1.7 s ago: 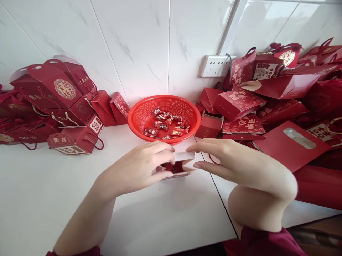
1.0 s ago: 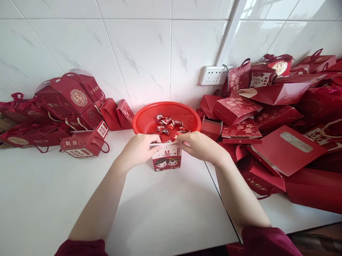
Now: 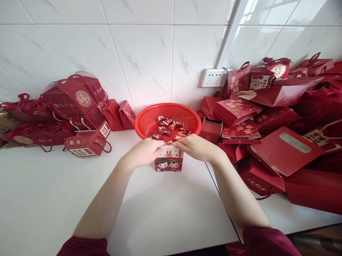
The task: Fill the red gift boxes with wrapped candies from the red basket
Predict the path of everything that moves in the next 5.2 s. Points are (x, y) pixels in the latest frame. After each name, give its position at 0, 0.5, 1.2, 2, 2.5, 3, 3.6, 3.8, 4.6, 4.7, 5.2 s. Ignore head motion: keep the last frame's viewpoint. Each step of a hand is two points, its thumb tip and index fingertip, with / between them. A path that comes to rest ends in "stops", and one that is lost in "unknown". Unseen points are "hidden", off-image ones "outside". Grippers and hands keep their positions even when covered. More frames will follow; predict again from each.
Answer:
red and white gift box with cartoon couple: (169, 158) (169, 159) (118, 141) (113, 132) (110, 128) stops
red gift box with floral print: (242, 132) (242, 132) (242, 132) (242, 132) (242, 132) (240, 130) (240, 131) (257, 121) (187, 172) (183, 169) (181, 167)
left hand: (163, 148)/(160, 155) (164, 149)/(155, 154) (104, 140)/(102, 146) unknown
right hand: (174, 144)/(185, 154) (175, 148)/(177, 155) (186, 147)/(185, 151) (204, 137)/(199, 139) (213, 126)/(211, 124) (251, 141)/(242, 135) (244, 129)/(235, 133) (274, 112)/(257, 112) (189, 157)/(188, 166) (188, 151)/(186, 160) (186, 154)/(190, 152)

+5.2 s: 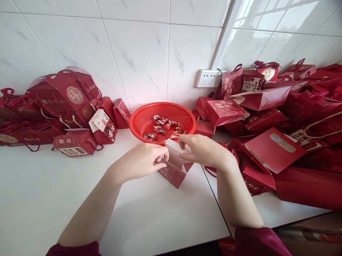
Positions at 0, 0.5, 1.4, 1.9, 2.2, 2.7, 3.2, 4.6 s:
red gift box with floral print: (175, 166) (171, 173) (166, 168) (170, 174) (168, 174) (161, 161) (162, 163) (162, 169)
left hand: (163, 162)/(161, 165) (166, 166)/(158, 172) (159, 171)/(165, 155) (164, 177)/(166, 177) (162, 160)/(158, 169) (156, 148)/(151, 157) (160, 158)/(155, 166) (159, 160)/(158, 166)
right hand: (180, 153)/(184, 151) (171, 156)/(171, 161) (180, 158)/(174, 151) unknown

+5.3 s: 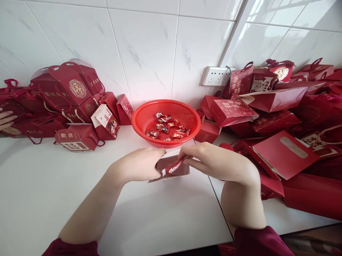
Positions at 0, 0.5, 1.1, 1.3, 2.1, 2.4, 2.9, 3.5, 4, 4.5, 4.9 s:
red gift box with floral print: (171, 169) (173, 171) (174, 168) (174, 168) (171, 171) (170, 173) (170, 172) (166, 166) (167, 184) (169, 177) (171, 165)
dark red wrapped candy with white lettering: (174, 167) (164, 171) stops
red and gold wrapped candy: hidden hidden hidden hidden (185, 125) (198, 142) (192, 153) (171, 184) (179, 213) (182, 198) (180, 185)
left hand: (166, 171)/(159, 169) (167, 163)/(151, 173) (168, 157)/(159, 167) (168, 157)/(153, 166) unknown
right hand: (186, 160)/(185, 166) (187, 165)/(185, 169) (181, 126)/(175, 126) (173, 140)/(171, 134) (187, 124)/(182, 125) (206, 142)/(199, 137) (205, 156)/(196, 156) (183, 189)/(185, 197) (193, 215)/(190, 228) (191, 196)/(192, 213) (189, 187)/(191, 197)

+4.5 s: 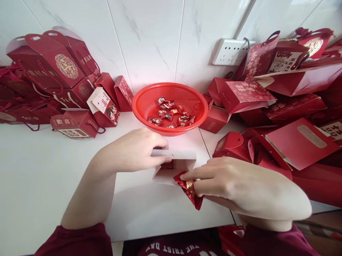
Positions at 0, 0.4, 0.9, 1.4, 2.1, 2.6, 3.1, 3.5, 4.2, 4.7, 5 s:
red gift box with floral print: (174, 166) (176, 154) (178, 155) (177, 160) (175, 151) (177, 156) (177, 162) stops
red and gold wrapped candy: (189, 188) (186, 175) (186, 149) (183, 151) (183, 151) (183, 151) hidden hidden hidden hidden hidden
orange-red wrapped candy: hidden hidden hidden hidden hidden hidden hidden hidden (178, 122) (186, 134) (186, 133)
left hand: (167, 155)/(155, 160) (166, 144)/(175, 148) (172, 164)/(179, 152) (169, 169)/(176, 161) (166, 145)/(173, 141) (167, 152)/(174, 145) unknown
right hand: (199, 187)/(200, 204) (197, 178)/(199, 188) (196, 146)/(190, 149) (192, 153)/(186, 160) (200, 135)/(191, 136) (189, 106)/(189, 110) (174, 109)/(176, 107) (174, 112)/(176, 110) (185, 120)/(179, 117) (196, 143)/(192, 134) (190, 142)/(187, 136)

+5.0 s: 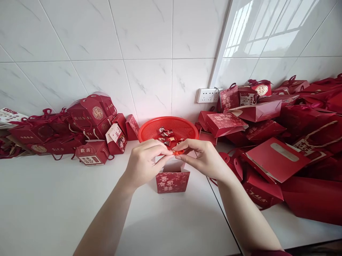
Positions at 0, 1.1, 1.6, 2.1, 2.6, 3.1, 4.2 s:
red gift box with floral print: (172, 177) (174, 173) (181, 175) (178, 161) (174, 159) (172, 163) (170, 165)
orange-red wrapped candy: (177, 152) (188, 138) (183, 170) (181, 164) hidden hidden hidden
left hand: (170, 154)/(171, 157) (173, 164)/(176, 170) (179, 183)/(181, 174) (175, 172)/(182, 161) (170, 163)/(176, 152) (168, 161)/(171, 142) (168, 159)/(166, 161)
right hand: (178, 156)/(175, 153) (191, 137)/(190, 136) (187, 169)/(182, 172) (197, 155)/(190, 157) (182, 154)/(173, 154) (181, 159)/(173, 144) (174, 154)/(175, 159)

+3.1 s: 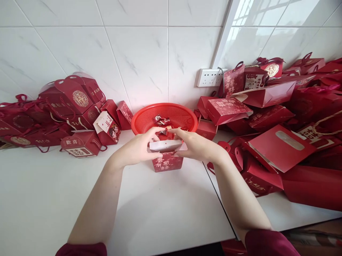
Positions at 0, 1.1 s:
left hand: (163, 154)/(165, 132) (162, 151)/(160, 153)
right hand: (177, 151)/(168, 134) (169, 145)/(170, 151)

